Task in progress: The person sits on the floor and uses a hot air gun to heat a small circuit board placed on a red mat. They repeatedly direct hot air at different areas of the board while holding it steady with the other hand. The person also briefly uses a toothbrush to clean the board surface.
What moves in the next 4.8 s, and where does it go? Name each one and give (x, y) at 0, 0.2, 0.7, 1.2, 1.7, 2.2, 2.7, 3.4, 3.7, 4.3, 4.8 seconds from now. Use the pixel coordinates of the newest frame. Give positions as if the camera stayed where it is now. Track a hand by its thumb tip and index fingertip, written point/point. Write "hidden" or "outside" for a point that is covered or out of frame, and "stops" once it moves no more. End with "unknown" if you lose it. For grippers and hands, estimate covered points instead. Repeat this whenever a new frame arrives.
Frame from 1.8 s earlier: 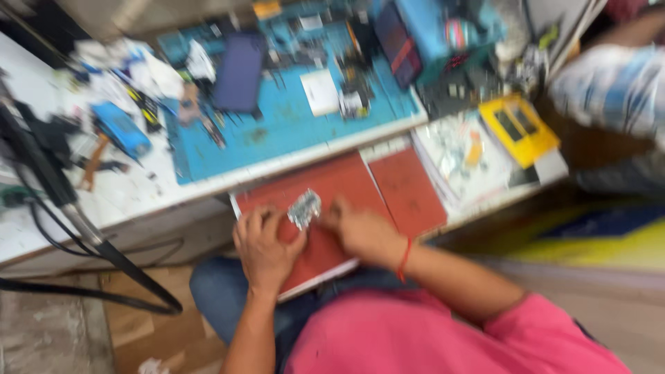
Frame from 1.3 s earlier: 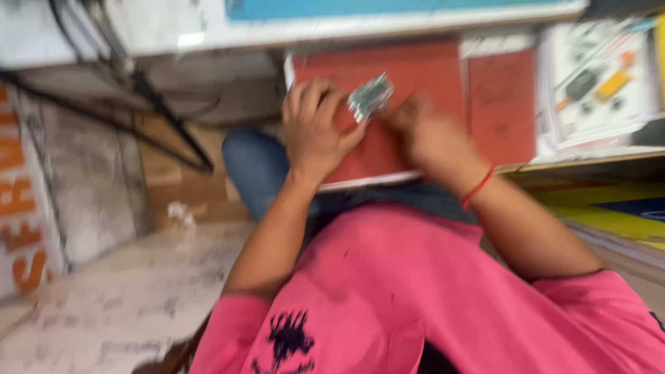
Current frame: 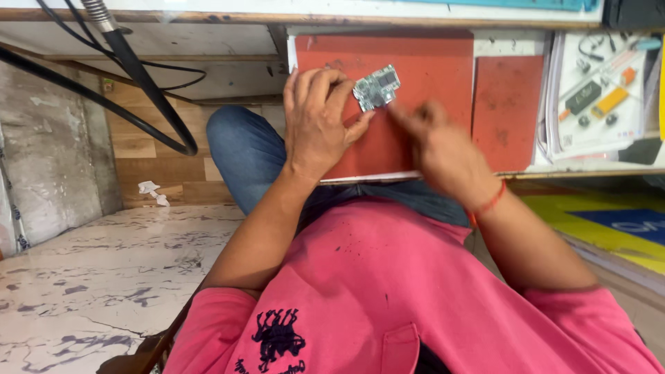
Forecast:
purple and teal toothbrush: (389, 107) (387, 88) (383, 102) (382, 112) (395, 93) (380, 94) (376, 104) (385, 98) (399, 71) (370, 101) (379, 99)
right hand: (421, 136)/(391, 102) (424, 127)/(396, 92) (421, 131)/(386, 101) (421, 129)/(384, 98) (422, 119)/(393, 81) (417, 124)/(390, 92) (412, 131)/(381, 100) (413, 131)/(389, 95) (419, 109)/(403, 75) (405, 127)/(373, 96) (413, 126)/(384, 97)

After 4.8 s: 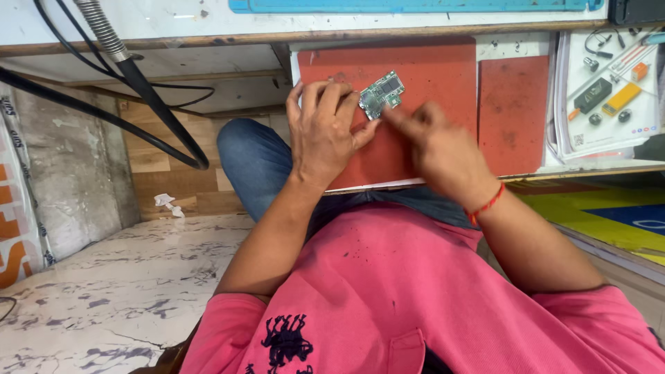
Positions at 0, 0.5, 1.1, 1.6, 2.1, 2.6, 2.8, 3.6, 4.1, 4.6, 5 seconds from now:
purple and teal toothbrush: (382, 110) (390, 95) (394, 124) (374, 107) (380, 106) (379, 111) (385, 105) (395, 103) (390, 101) (448, 80) (467, 84)
left hand: (371, 124)/(356, 96) (372, 123)/(355, 95) (374, 122)/(352, 96) (374, 123)/(357, 90) (373, 120)/(356, 92) (375, 126)/(350, 94) (378, 125)/(352, 94) (377, 124)/(355, 99) (374, 123)/(358, 98) (310, 79)/(276, 47) outside
right hand: (418, 135)/(387, 107) (422, 126)/(393, 96) (423, 146)/(392, 113) (415, 144)/(384, 109) (415, 134)/(383, 102) (410, 132)/(382, 103) (418, 133)/(392, 103) (427, 133)/(399, 103) (422, 131)/(392, 101) (455, 98)/(456, 60) (470, 111)/(477, 92)

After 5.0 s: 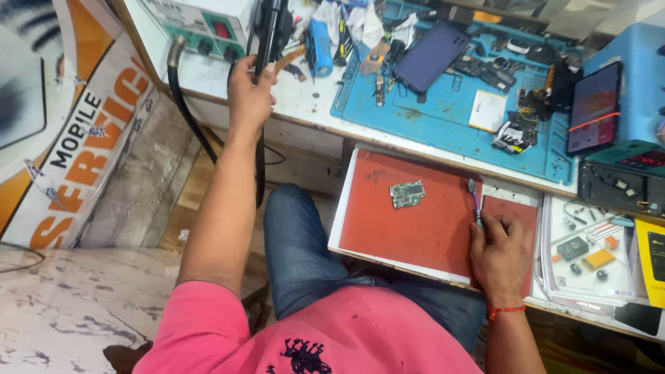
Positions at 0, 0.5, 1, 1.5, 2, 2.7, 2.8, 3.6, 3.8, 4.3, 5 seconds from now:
purple and teal toothbrush: (477, 210) (492, 242) stops
black hot air gun with hose: (267, 39) (427, 222) (379, 236) (364, 221) (344, 216) (352, 227) (349, 217) (351, 222) (354, 221) (363, 225) (357, 223)
left hand: (274, 70)/(260, 62) (399, 218)/(404, 193) (409, 240)/(410, 213) (384, 225)/(383, 208) (359, 205)/(363, 198) (375, 229)/(374, 216) (365, 211)/(365, 200) (372, 218)/(370, 207) (376, 220)/(373, 204) (384, 234)/(384, 212) (378, 226)/(375, 210)
right hand: (476, 229)/(483, 218) (442, 234)/(471, 204) (389, 238)/(408, 216) (426, 224)/(428, 209) (413, 220)/(411, 200) (411, 221)/(413, 202) (412, 221)/(412, 202) stops

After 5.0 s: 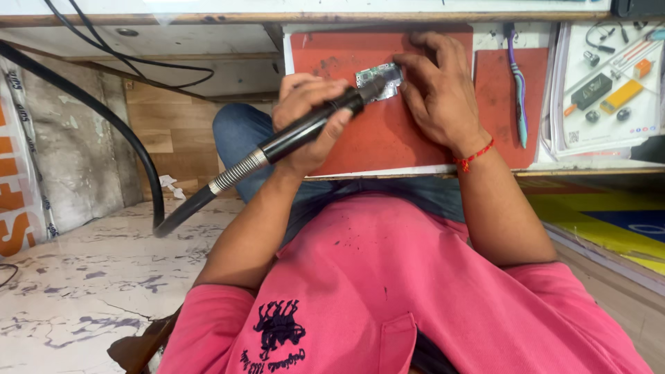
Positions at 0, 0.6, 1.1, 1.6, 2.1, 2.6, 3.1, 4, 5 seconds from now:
black hot air gun with hose: (316, 123) (316, 130) (314, 121) (312, 116) (314, 128) (310, 124) (305, 127) (309, 118) (299, 112)
left hand: (351, 116)/(340, 93) (353, 122)/(347, 99) (350, 114)/(342, 92) (342, 101)/(331, 80) (351, 120)/(344, 99) (344, 112)/(335, 90) (339, 110)/(333, 92) (342, 105)/(331, 84) (330, 97)/(320, 78)

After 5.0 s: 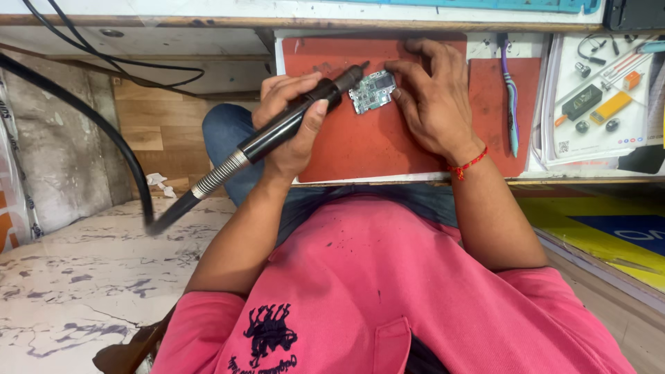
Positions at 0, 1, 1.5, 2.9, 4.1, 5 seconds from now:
black hot air gun with hose: (293, 119) (307, 138) (298, 124) (294, 137) (287, 143) (279, 145)
left hand: (325, 105)/(314, 85) (344, 131)/(337, 109) (329, 107)/(319, 84) (333, 123)/(324, 100) (323, 123)/(311, 100) (315, 128)/(305, 107)
right hand: (393, 93)/(388, 67) (396, 91)/(391, 64) (396, 90)/(390, 64) (393, 92)/(389, 63) (386, 103)/(377, 75) (383, 103)/(372, 77)

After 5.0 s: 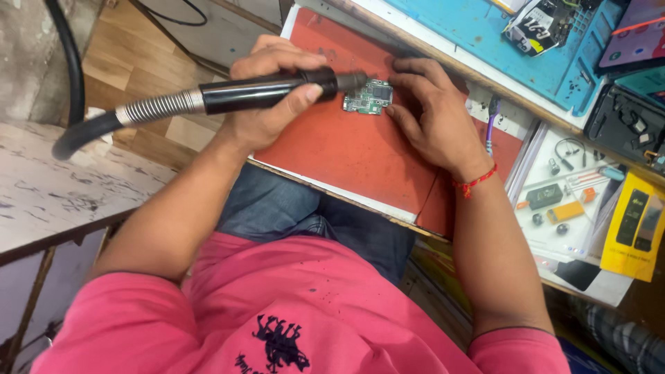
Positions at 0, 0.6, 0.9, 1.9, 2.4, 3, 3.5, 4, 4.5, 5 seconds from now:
black hot air gun with hose: (272, 90) (276, 100) (288, 108) (266, 92) (275, 96) (279, 107) (280, 107) (276, 97) (262, 81) (267, 85)
left hand: (319, 92)/(318, 66) (322, 105)/(321, 76) (332, 118)/(332, 90) (313, 92)/(309, 64) (327, 102)/(326, 71) (323, 118)/(324, 88) (327, 118)/(328, 90) (329, 99)/(326, 70) (307, 93)/(310, 72) (304, 88)/(301, 63)

